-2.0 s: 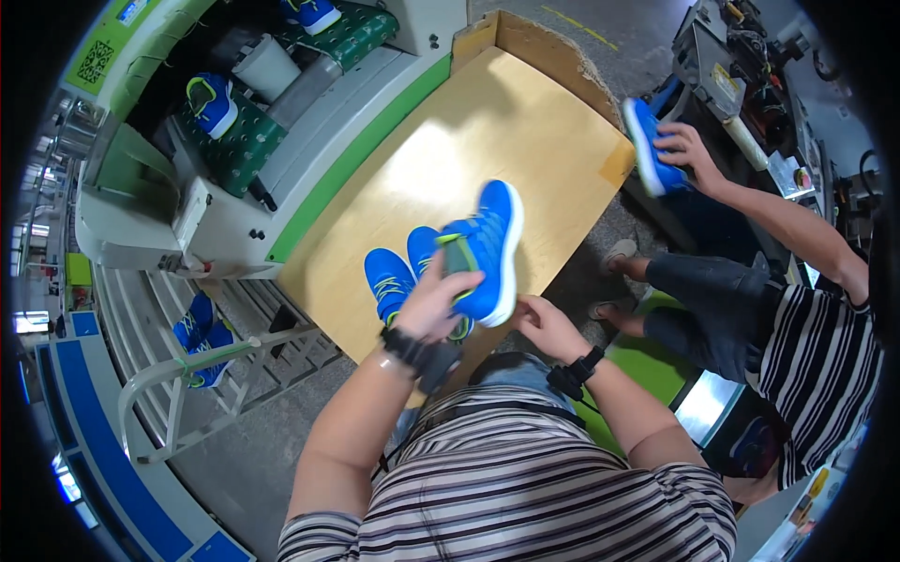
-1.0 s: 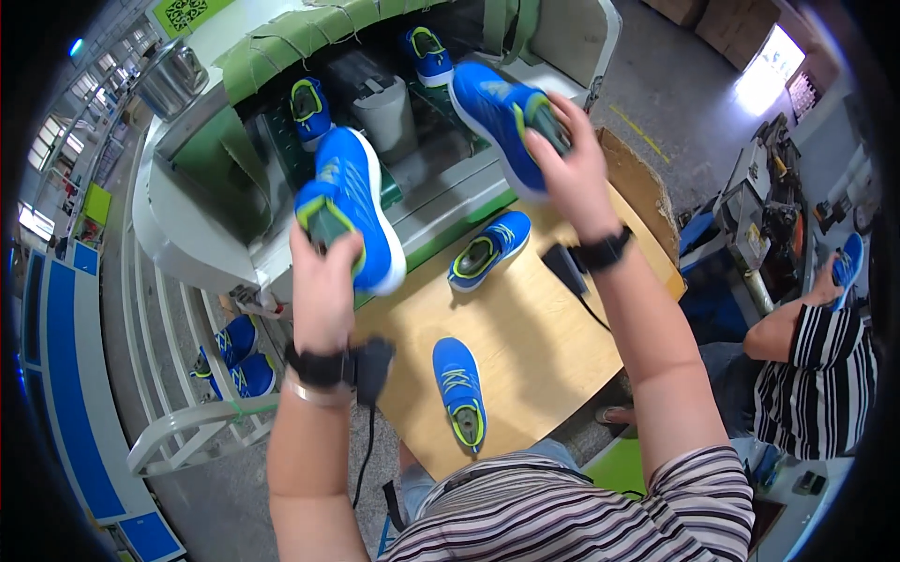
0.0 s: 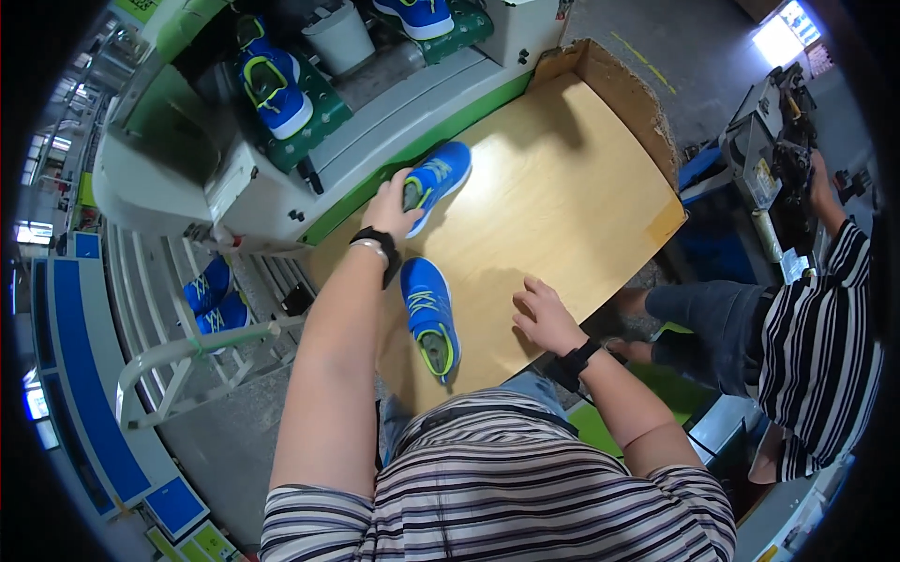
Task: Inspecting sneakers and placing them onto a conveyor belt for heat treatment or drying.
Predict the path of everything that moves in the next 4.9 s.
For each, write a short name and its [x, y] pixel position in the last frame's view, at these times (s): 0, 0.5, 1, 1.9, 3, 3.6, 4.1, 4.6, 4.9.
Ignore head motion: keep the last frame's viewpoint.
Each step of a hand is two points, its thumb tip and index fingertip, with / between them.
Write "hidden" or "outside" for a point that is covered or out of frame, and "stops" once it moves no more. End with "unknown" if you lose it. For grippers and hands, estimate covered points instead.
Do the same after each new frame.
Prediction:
blue sneaker with lime trim: [429, 316] [376, 342] [384, 339] [297, 128] [255, 93] stops
blue sneaker with lime trim: [433, 183] [427, 313] [427, 320] [485, 180] outside stops
blue sneaker with lime trim: hidden hidden hidden [442, 189] [502, 238] [483, 311] [460, 349] [464, 350] [467, 341]
left hand: [421, 214]/[405, 169] [404, 376]/[358, 350] [407, 353]/[357, 327] [312, 120]/[251, 105] [480, 275]/[471, 209] [420, 353]/[414, 314] [398, 349]/[377, 290] [407, 332]/[383, 279] [394, 352]/[377, 296]
right hand: [517, 321]/[518, 296] [430, 367]/[439, 299] [456, 352]/[453, 302] [527, 211]/[541, 169] [508, 291]/[520, 247] [486, 342]/[505, 309] [458, 378]/[480, 353] [467, 383]/[491, 354] [461, 384]/[494, 361]

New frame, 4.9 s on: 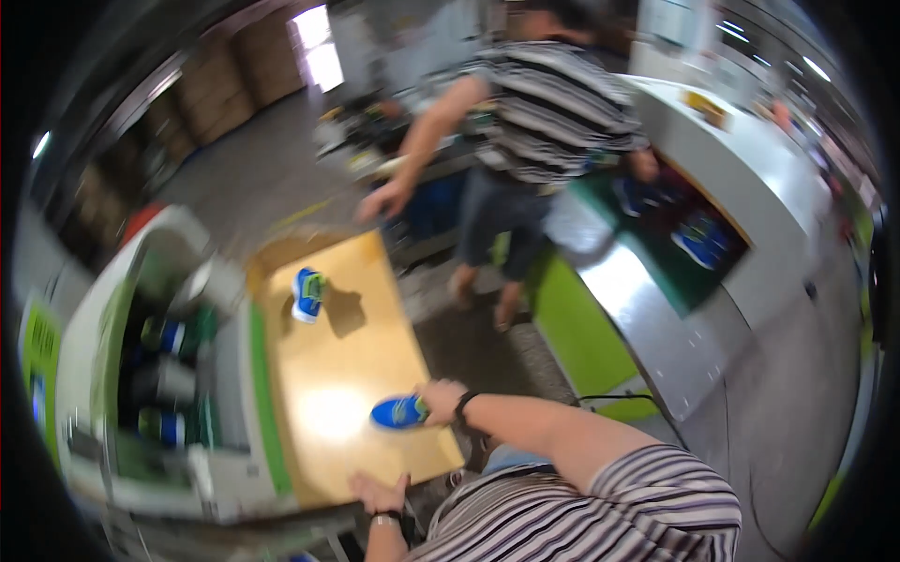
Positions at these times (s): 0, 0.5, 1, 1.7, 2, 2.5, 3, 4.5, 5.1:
blue sneaker with lime trim: [401, 412] [407, 409] [388, 411] [372, 437] stops
blue sneaker with lime trim: [307, 294] [307, 294] [307, 294] [289, 328] [332, 370] [379, 408] [382, 405] [389, 363] [186, 329]
blue sneaker with lime trim: hidden hidden hidden hidden hidden hidden [272, 349] [310, 347] [189, 432]
left hand: [408, 478]/[359, 474] [419, 474]/[364, 471] [421, 477]/[367, 475] [428, 478]/[378, 481] [423, 475]/[376, 476] [418, 473]/[365, 470] [418, 474]/[365, 471] [311, 345]/[288, 340] [190, 406]/[165, 429]
right hand: [431, 424]/[421, 395] [437, 420]/[428, 390] [416, 420]/[409, 395] [310, 334]/[309, 316] [357, 374]/[347, 352] [407, 421]/[400, 394] [409, 420]/[400, 390] [405, 371]/[402, 345] [202, 325]/[188, 300]

